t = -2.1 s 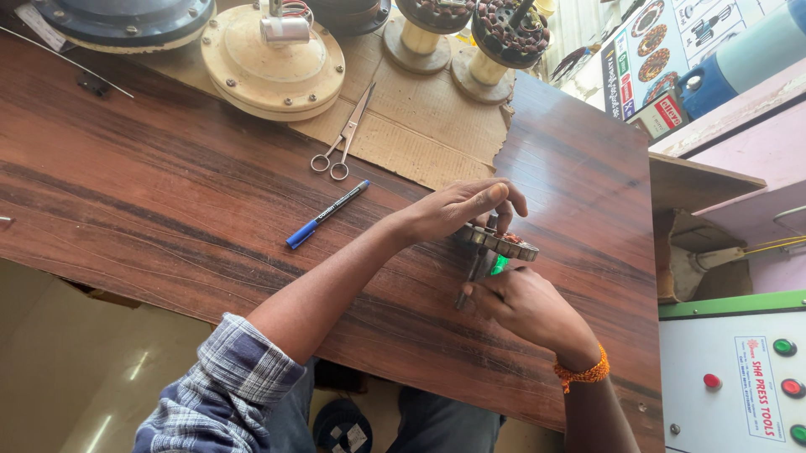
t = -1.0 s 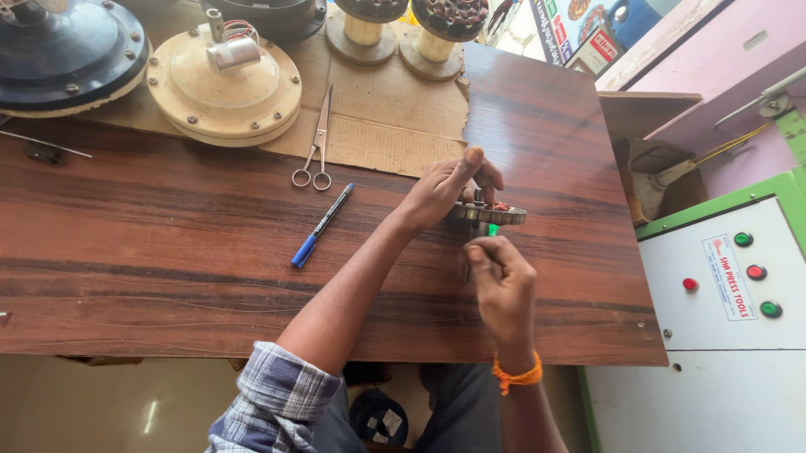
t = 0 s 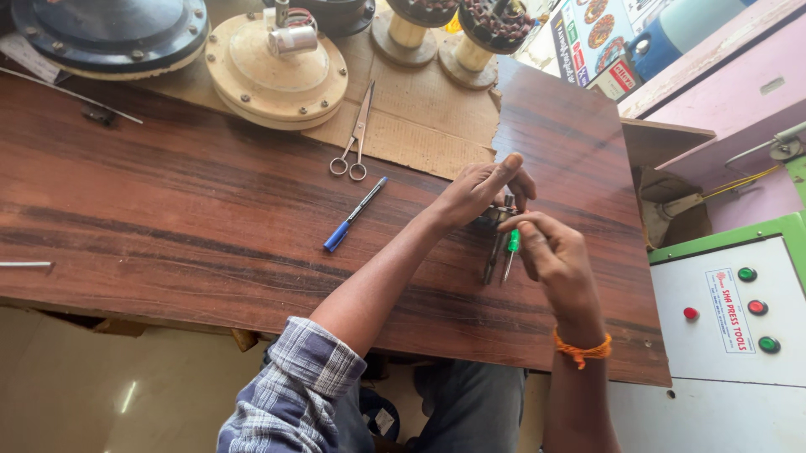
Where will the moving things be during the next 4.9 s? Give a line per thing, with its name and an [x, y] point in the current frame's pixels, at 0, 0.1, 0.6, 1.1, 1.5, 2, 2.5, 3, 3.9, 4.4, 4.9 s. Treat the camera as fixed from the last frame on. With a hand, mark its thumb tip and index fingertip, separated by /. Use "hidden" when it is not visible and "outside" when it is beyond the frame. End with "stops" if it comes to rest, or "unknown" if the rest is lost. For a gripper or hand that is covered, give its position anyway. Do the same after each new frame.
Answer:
left hand: [515, 158]/[529, 195] [516, 159]/[529, 196] [507, 153]/[524, 196] [505, 164]/[519, 196] [504, 169]/[512, 197] [517, 237]/[524, 217] [498, 236]/[525, 215] [481, 225]/[509, 209] [495, 233]/[508, 210] [501, 231]/[511, 209] [502, 234]/[513, 209]
right hand: [525, 224]/[504, 229] [535, 227]/[513, 232] [547, 210]/[524, 209] [546, 229]/[526, 213] [527, 258]/[510, 256] [514, 266]/[509, 243] [513, 261]/[499, 246] [511, 255]/[504, 247] [544, 221]/[544, 224] [549, 207]/[551, 210] [554, 211]/[554, 212]

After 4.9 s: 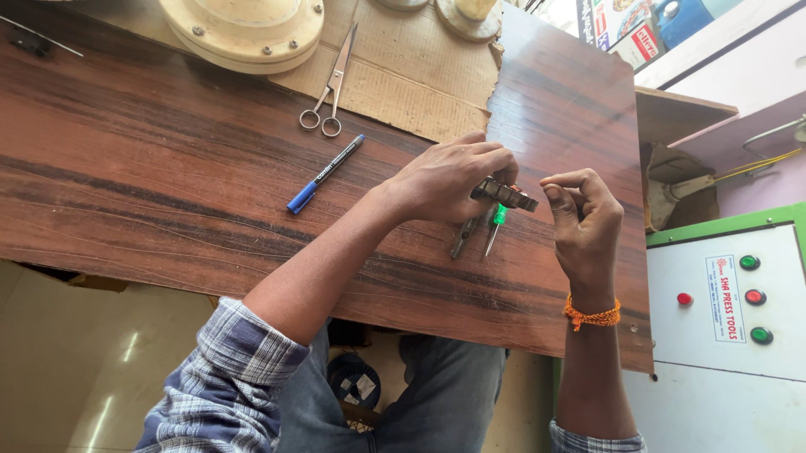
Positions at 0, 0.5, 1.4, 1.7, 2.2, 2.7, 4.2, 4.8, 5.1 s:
left hand: [490, 205]/[504, 178] [483, 204]/[500, 178] [480, 204]/[495, 182] [473, 206]/[503, 177] [481, 203]/[487, 176] [495, 206]/[523, 154] [471, 203]/[478, 174] [61, 418]/[105, 344] outside
right hand: [548, 183]/[548, 184] [539, 187]/[541, 187] [542, 179]/[542, 181] [516, 154]/[514, 153] [518, 178]/[515, 177] [515, 188]/[516, 184] [497, 252]/[502, 248] [518, 338]/[503, 349] [421, 388]/[420, 395]

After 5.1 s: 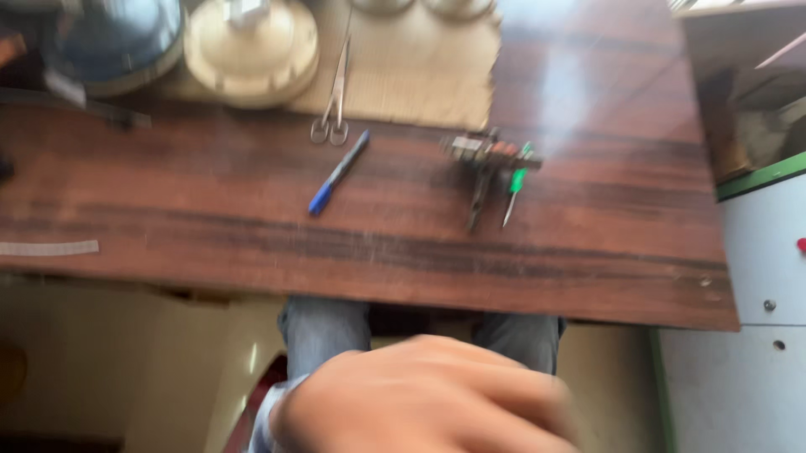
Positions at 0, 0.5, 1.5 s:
right hand: [484, 371]/[484, 377] [485, 385]/[482, 382] [424, 361]/[423, 355]

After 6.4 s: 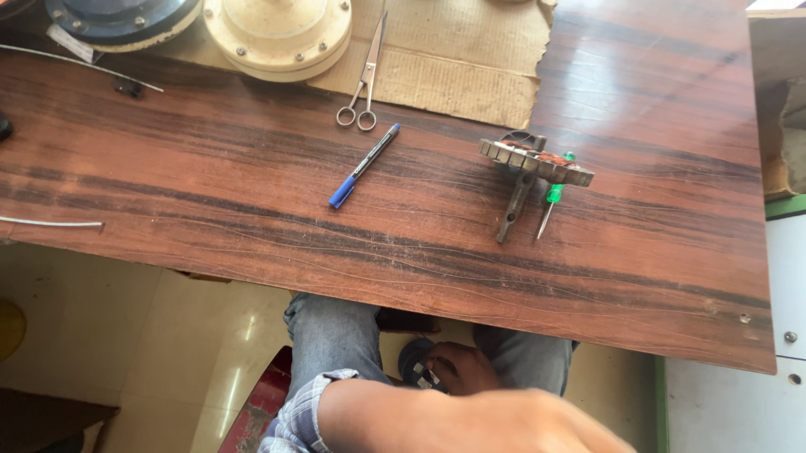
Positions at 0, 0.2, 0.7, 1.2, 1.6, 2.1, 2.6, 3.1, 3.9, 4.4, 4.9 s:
metal fan stator with shaft and copper windings: [534, 165] [534, 165] [534, 165] [540, 166] [545, 166] [549, 173] [536, 183] [548, 186] stops
left hand: outside [564, 439]/[610, 361] [565, 192]/[558, 146] [533, 176]/[545, 142] [544, 174]/[555, 145] [550, 182]/[561, 151] [534, 190]/[556, 157] [539, 186]/[550, 167] [553, 192]/[552, 166] [556, 198]/[567, 162] [545, 195]/[549, 167]
right hand: [430, 361]/[429, 356] [431, 363]/[428, 356] [604, 298]/[593, 294] [520, 201]/[522, 191] [604, 216]/[595, 215] [627, 156]/[626, 157] [573, 113]/[575, 114] [605, 141]/[605, 141] [563, 200]/[571, 196] [573, 238]/[566, 231] [608, 171]/[613, 170]

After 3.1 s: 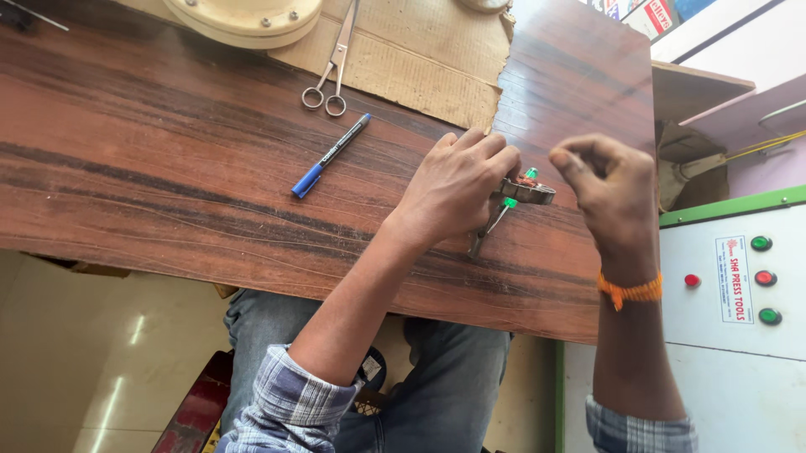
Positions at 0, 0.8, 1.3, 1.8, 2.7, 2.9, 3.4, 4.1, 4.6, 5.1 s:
metal fan stator with shaft and copper windings: [511, 191] [506, 189] [510, 191] [506, 189] [497, 205] [495, 209] [493, 214] [496, 213] [500, 216] [504, 215]
left hand: [494, 190]/[506, 173] [509, 197]/[510, 172] [509, 203]/[521, 170] [500, 199]/[505, 173] [471, 211]/[491, 187] [468, 220]/[488, 195] [510, 158]/[490, 107] [504, 172]/[493, 176] [512, 201]/[496, 201] [513, 190]/[511, 160]
right hand: [555, 154]/[554, 154] [518, 205]/[525, 202] [519, 241]/[513, 234] [557, 182]/[561, 181] [498, 156]/[500, 157] [492, 150]/[497, 151] [494, 138]/[499, 134] [519, 157]/[522, 154] [507, 240]/[510, 236] [498, 246]/[494, 237]

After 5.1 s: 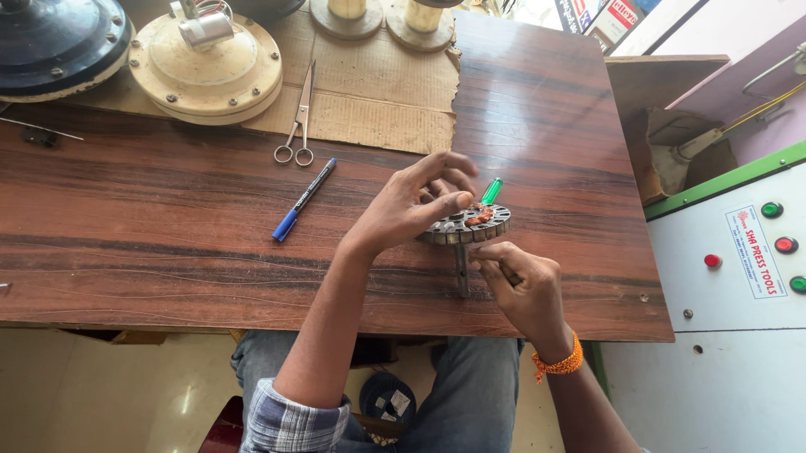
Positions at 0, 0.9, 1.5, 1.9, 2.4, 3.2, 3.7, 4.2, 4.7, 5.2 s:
left hand: [475, 201]/[473, 175] [479, 201]/[479, 195] [457, 234]/[476, 189] [457, 231]/[470, 206] [461, 232]/[470, 203] [473, 225]/[462, 190] [465, 226]/[464, 198] [465, 225]/[461, 200] [467, 231]/[476, 195] [469, 228]/[479, 201]
right hand: [482, 257]/[475, 249] [476, 288]/[466, 284] [505, 284]/[495, 279] [532, 219]/[537, 220] [480, 163]/[481, 160] [478, 216]/[480, 208] [480, 242]/[481, 239] [484, 260]/[482, 259] [500, 266]/[490, 260] [523, 214]/[529, 212]

